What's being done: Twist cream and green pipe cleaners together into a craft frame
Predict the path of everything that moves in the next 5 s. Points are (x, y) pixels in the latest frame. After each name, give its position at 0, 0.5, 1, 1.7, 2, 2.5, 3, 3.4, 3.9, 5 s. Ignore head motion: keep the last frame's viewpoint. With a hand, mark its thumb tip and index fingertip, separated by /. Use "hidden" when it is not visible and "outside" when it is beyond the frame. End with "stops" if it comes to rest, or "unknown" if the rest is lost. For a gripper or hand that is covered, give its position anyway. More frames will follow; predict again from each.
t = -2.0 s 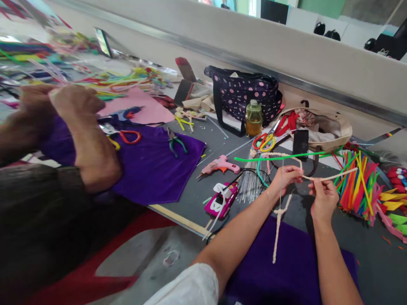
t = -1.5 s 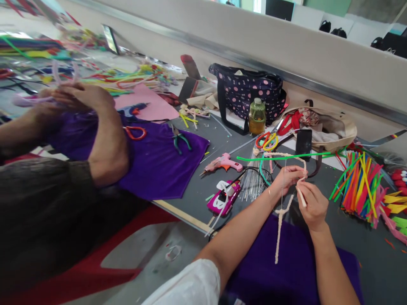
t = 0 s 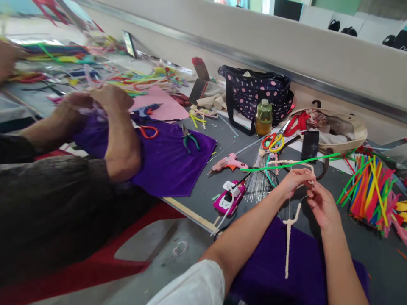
cream and green pipe cleaner wire frame: (298, 189) (301, 193) (302, 195) (298, 189) (295, 185) (293, 182) (294, 182) (294, 184) (293, 184) (294, 188)
left hand: (316, 178)/(314, 181) (320, 181)/(316, 185) (322, 180)/(315, 186) (317, 174)/(312, 181) (313, 170)/(310, 174) (307, 166)/(305, 170) (309, 167)/(308, 171) (311, 168)/(310, 173) (310, 168)/(310, 173) (312, 173)/(309, 180)
right hand: (313, 186)/(310, 181) (319, 184)/(322, 186) (330, 186)/(343, 195) (307, 201)/(302, 193) (300, 199)/(294, 190) (301, 195)/(304, 201) (298, 195)/(299, 192) (305, 191)/(310, 194) (295, 190)/(298, 192) (321, 187)/(319, 184)

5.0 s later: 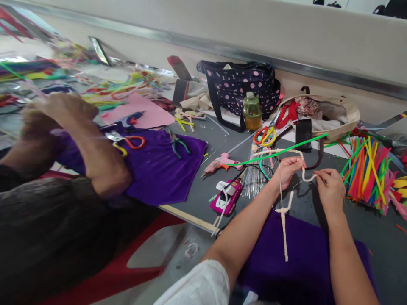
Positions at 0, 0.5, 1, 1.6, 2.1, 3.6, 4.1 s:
left hand: (305, 162)/(303, 169) (302, 159)/(301, 164) (299, 156)/(298, 158) (303, 159)/(301, 156) (308, 166)/(307, 164) (310, 165)/(305, 164) (310, 166)/(306, 170)
right hand: (317, 174)/(315, 172) (317, 174)/(321, 170) (308, 175)/(311, 172) (302, 176)/(302, 175) (305, 174)/(308, 173) (308, 174)/(308, 176) (316, 174)/(315, 178)

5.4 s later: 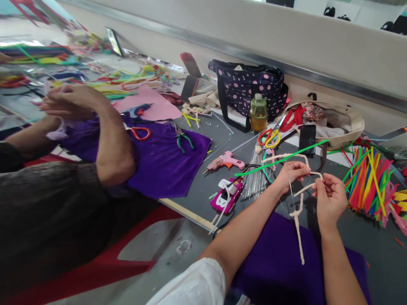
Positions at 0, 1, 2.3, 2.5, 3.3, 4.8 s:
left hand: (312, 169)/(308, 172) (311, 169)/(309, 170) (317, 179)/(312, 184) (315, 174)/(313, 178) (314, 174)/(310, 172) (316, 174)/(309, 174)
right hand: (319, 180)/(325, 177) (308, 185)/(305, 177) (333, 177)/(339, 179) (341, 176)/(345, 177) (314, 179)/(316, 184) (316, 183)/(313, 182)

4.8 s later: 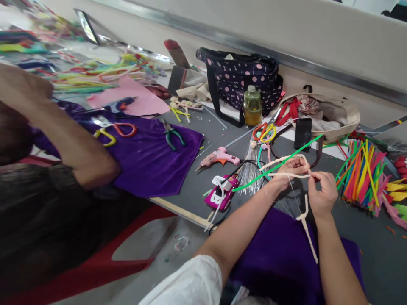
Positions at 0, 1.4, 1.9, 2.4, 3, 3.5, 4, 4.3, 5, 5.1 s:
cream and green pipe cleaner wire frame: (294, 183) (311, 167) (322, 159) (323, 161) (327, 153) (321, 153) (321, 155) (321, 154) (326, 155) (326, 155)
left hand: (312, 168)/(305, 168) (308, 165)/(314, 170) (317, 177)/(314, 174) (315, 179)/(315, 178) (311, 175)/(308, 173) (309, 177)/(309, 176) (307, 178)/(308, 176) (307, 178)/(307, 176) (313, 177)/(313, 175) (312, 176)/(312, 175)
right hand: (312, 177)/(309, 176) (332, 170)/(331, 174) (336, 171)/(337, 175) (341, 173)/(342, 178) (340, 174)/(336, 176) (333, 175)/(331, 172) (332, 176)/(332, 176) (336, 177)/(337, 179) (338, 172)/(335, 174) (336, 172)/(334, 175)

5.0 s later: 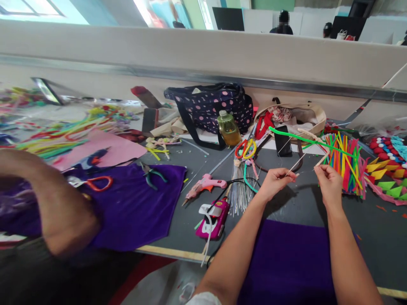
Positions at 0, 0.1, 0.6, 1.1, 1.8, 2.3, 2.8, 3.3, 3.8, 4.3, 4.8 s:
right hand: (317, 168)/(316, 170) (316, 168)/(315, 172) (317, 173)/(312, 171) (316, 175)/(317, 173) (316, 169)/(319, 170) (316, 169)/(317, 171) (315, 172)/(313, 171) (315, 169)/(316, 174) (316, 169)/(316, 173) (314, 177)/(315, 173) (314, 172)/(317, 175)

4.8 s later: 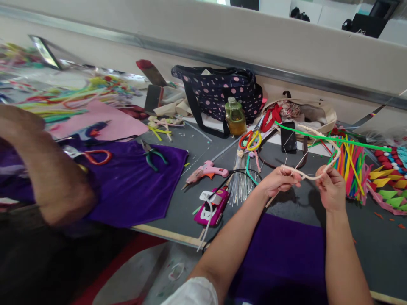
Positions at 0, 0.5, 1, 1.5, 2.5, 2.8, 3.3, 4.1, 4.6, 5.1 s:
cream and green pipe cleaner wire frame: (306, 153) (305, 152) (308, 155) (302, 157) (297, 157) (297, 156) (299, 155) (306, 161) (305, 161) (290, 146)
left hand: (300, 182)/(299, 180) (301, 177)/(299, 177) (300, 184)/(299, 182) (294, 181)/(293, 179) (290, 179)/(289, 176) (290, 179)/(289, 177) (293, 177)/(292, 176) (297, 185)/(297, 184) (298, 185)/(296, 185) (291, 167)/(293, 163)
right hand: (321, 173)/(323, 176) (321, 169)/(323, 172) (320, 173)/(322, 173) (319, 175)/(315, 171) (314, 175)/(310, 175) (316, 175)/(310, 172) (315, 171)/(314, 176) (327, 168)/(324, 169) (329, 161)/(326, 164) (316, 162)/(313, 163)

